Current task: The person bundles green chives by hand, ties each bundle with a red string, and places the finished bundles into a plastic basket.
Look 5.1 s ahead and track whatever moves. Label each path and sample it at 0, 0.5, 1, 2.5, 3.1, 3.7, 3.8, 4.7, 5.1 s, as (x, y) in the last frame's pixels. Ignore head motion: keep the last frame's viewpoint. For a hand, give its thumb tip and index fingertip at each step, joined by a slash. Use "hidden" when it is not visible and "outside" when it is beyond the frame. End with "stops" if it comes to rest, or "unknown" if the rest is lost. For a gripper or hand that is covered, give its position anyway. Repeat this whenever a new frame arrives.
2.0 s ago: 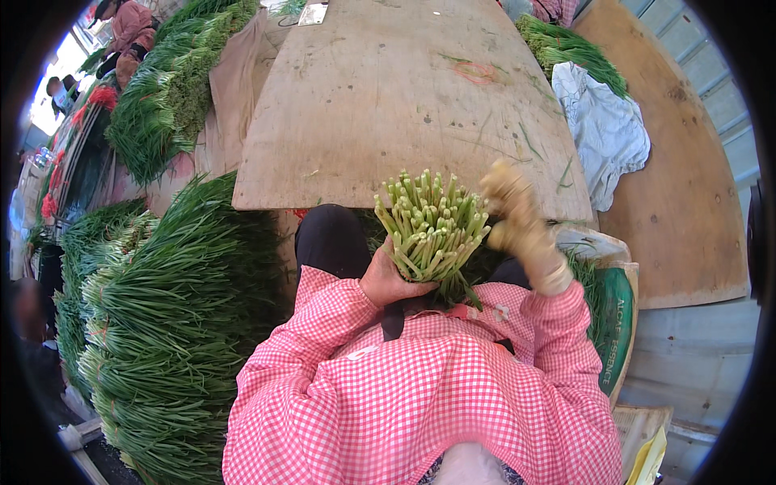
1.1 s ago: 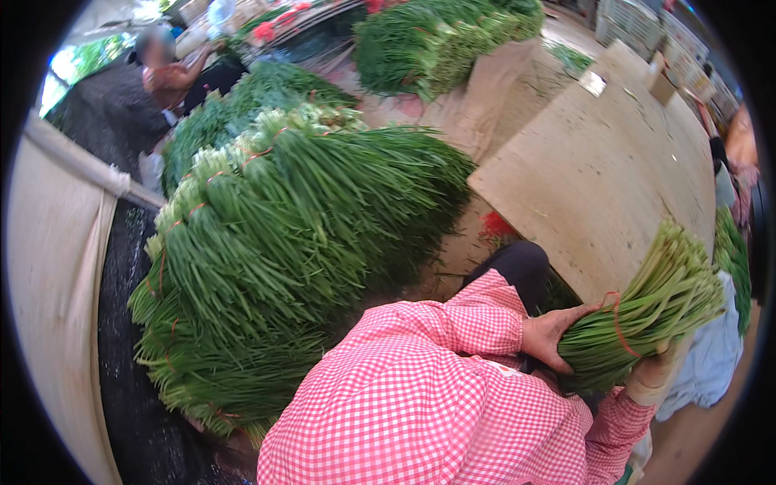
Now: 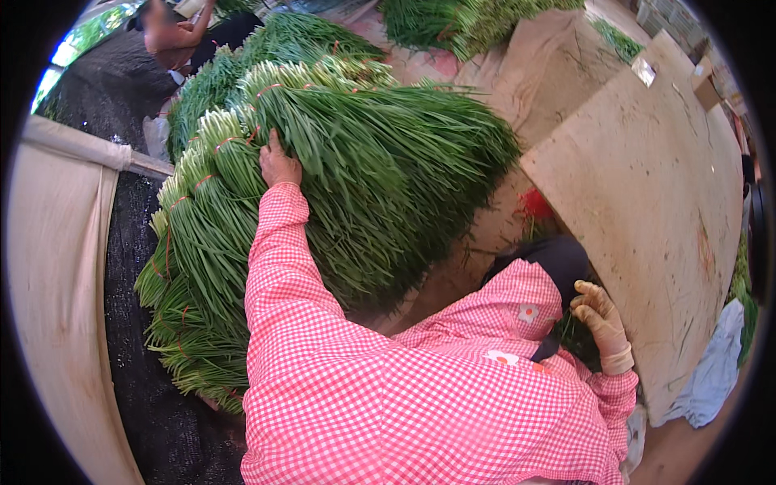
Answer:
chive bundle tied with red string: (352, 125) (375, 120) stops
left hand: (290, 149)/(274, 132) (387, 262)/(395, 245) (390, 237)/(384, 213) unknown
right hand: (580, 311)/(580, 286) (584, 331)/(582, 313) (607, 290)/(609, 271) (631, 270)/(633, 257) (526, 367)/(522, 361) (522, 376)/(518, 371) (514, 374)/(510, 368) (470, 382)/(466, 372) (548, 334)/(566, 322)

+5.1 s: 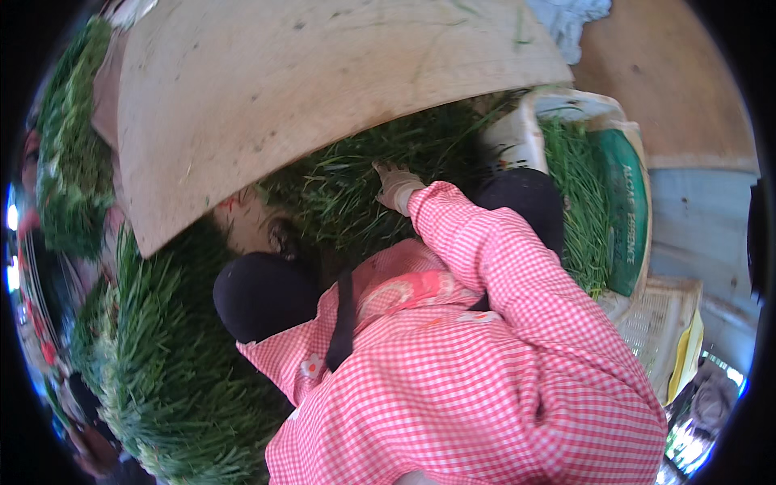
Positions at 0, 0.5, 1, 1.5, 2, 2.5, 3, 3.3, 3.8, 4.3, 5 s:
red string: hidden hidden hidden hidden hidden (204, 210) (260, 293) (237, 291) (204, 94) (247, 72) (247, 72)
left hand: (306, 363)/(297, 353) (259, 331)/(248, 318) (182, 284)/(171, 267) (240, 247)/(242, 243) (206, 192)/(201, 193) (196, 208)/(200, 206) (269, 298)/(275, 295) (234, 299)/(234, 297) (189, 119)/(192, 111) (234, 140)/(211, 124) (354, 207)/(361, 180)
right hand: (378, 201)/(374, 169) (396, 261)/(383, 237) (551, 174)/(543, 160) (409, 232)/(397, 221) (429, 231)/(419, 223) (411, 236)/(405, 231) (415, 241)/(411, 232) (415, 241)/(409, 229) (414, 247)/(409, 232) (428, 258)/(424, 242) (484, 251)/(466, 233)

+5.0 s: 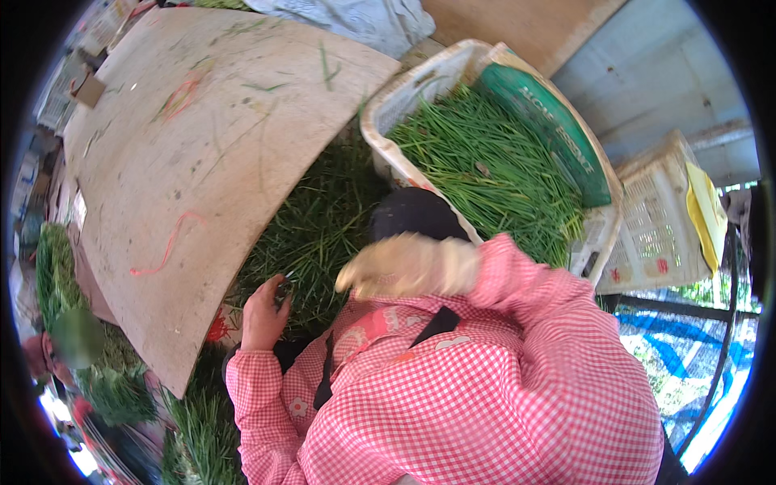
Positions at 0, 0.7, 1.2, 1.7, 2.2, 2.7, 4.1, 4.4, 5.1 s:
loose bunch of green chives: hidden hidden hidden hidden (471, 170) (478, 166) (500, 172) (525, 184) (481, 198)
left hand: (288, 299)/(281, 277) (265, 293)/(257, 278) (268, 289)/(260, 276) (272, 294)/(265, 277) (272, 294)/(266, 276) (272, 296)/(265, 279) (405, 202)/(386, 145) (476, 199)/(457, 130) (481, 206)/(474, 162)
right hand: (361, 297)/(351, 285) (448, 215)/(448, 174) (449, 160)/(462, 131) (409, 146)/(428, 101) (411, 190)/(413, 170) (411, 178)/(422, 141) (507, 188)/(504, 135) (543, 194)/(543, 141) (492, 230)/(490, 161)

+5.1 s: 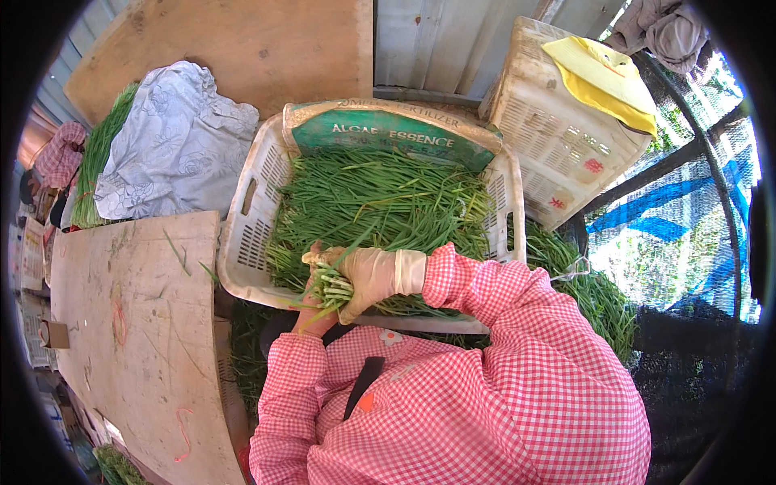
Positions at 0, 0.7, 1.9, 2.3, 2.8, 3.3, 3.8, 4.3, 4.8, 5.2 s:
loose bunch of green chives: (332, 286) (347, 260) (83, 352) (186, 353) (195, 349) (189, 353) (200, 365) (213, 371) (204, 373) (186, 381)
left hand: (344, 286)/(318, 249) (366, 284)/(341, 240) (183, 427)/(190, 399) (221, 388)/(239, 364) (215, 381)/(230, 354) (217, 370)/(228, 350) (210, 401)/(224, 361) (223, 392)/(237, 365) (231, 406)/(238, 380) (225, 417)/(222, 389)
right hand: (346, 318)/(311, 257) (337, 284)/(316, 260) (100, 358)/(76, 364) (250, 376)/(238, 387) (238, 357)/(244, 336) (222, 366)/(226, 357) (230, 375)/(236, 378) (267, 415)/(268, 412) (186, 355)/(197, 353) (170, 377)/(171, 368)

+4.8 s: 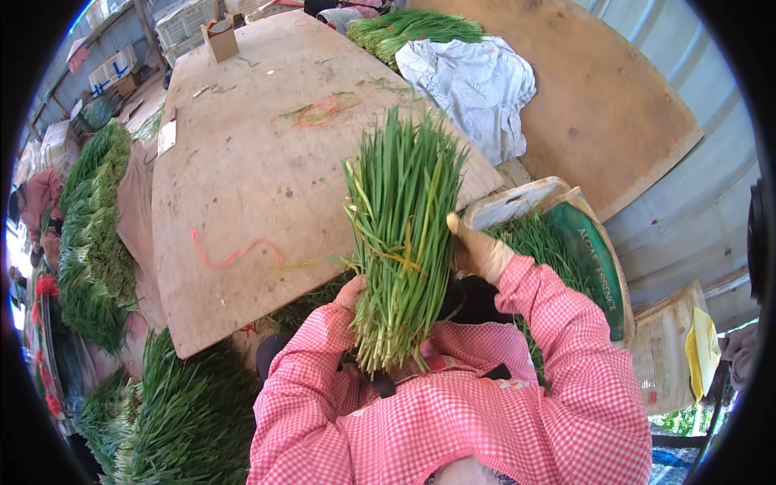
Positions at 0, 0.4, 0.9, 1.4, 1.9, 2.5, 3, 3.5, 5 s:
loose bunch of green chives: (400, 236) (391, 221) (384, 133) (366, 120) (377, 123) (392, 135) (415, 142) (460, 151) (361, 166)
left hand: (366, 278)/(391, 272) (371, 281)/(381, 261) (380, 152)/(374, 119) (368, 156)/(332, 111) (367, 210)/(333, 166) (388, 232)/(383, 227) (370, 346)/(364, 343) (324, 286)/(317, 276) (366, 111)/(349, 106)
right hand: (454, 219)/(421, 222) (409, 205)/(396, 199) (401, 119)/(385, 94) (374, 153)/(357, 101) (363, 87)/(375, 69) (395, 94)/(403, 81) (459, 76)/(448, 77) (500, 92)/(480, 86) outside

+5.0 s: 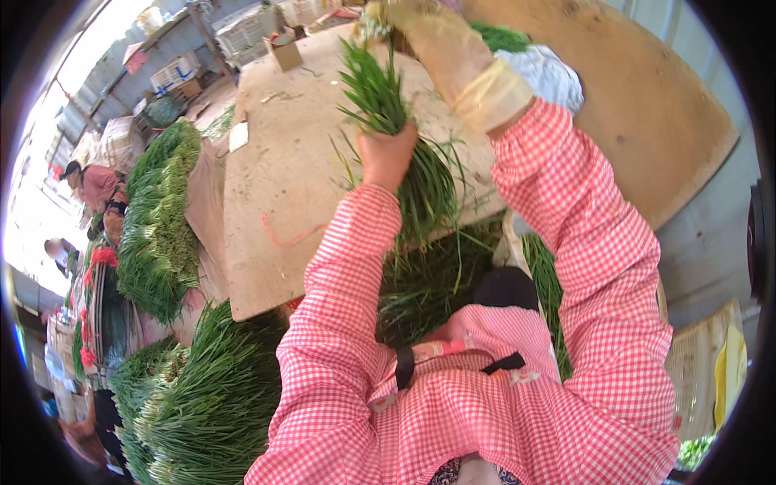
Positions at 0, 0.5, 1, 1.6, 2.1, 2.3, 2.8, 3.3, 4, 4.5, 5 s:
loose bunch of green chives: (410, 164) (417, 167) (370, 175) (298, 234) (294, 291) (276, 276) (269, 249) (308, 236) (334, 232) (330, 240) (315, 233)
left hand: (412, 119)/(400, 114) (419, 113)/(404, 115) (352, 119)/(345, 115) (163, 170)/(175, 167) (243, 250)/(266, 213) (221, 200)/(238, 195) (147, 204)/(162, 193) (217, 174)/(233, 173) (247, 170)/(270, 164) (246, 179)/(261, 183) (224, 182)/(243, 174)

